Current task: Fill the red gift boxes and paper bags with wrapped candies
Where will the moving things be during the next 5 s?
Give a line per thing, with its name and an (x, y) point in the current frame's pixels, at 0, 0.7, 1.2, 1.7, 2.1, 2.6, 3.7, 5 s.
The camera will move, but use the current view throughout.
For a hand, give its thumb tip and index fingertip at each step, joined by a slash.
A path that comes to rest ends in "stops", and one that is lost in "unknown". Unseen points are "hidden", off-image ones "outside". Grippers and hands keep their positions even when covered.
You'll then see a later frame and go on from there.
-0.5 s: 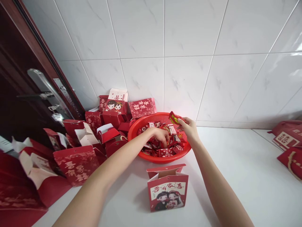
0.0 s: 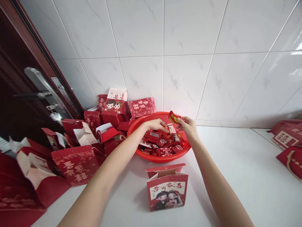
left hand: (169, 134)/(167, 133) (169, 126)/(169, 126) (169, 125)/(169, 125) (167, 128)/(168, 129) (169, 125)/(172, 122) (172, 123)/(172, 119) (171, 139)/(169, 140) (167, 118)/(167, 116)
right hand: (176, 117)/(177, 119) (176, 122)/(177, 118) (179, 116)/(178, 117) (177, 123)/(180, 114) (175, 125)/(177, 114) (176, 118)/(178, 117) (180, 116)/(182, 117) (181, 114)/(181, 116)

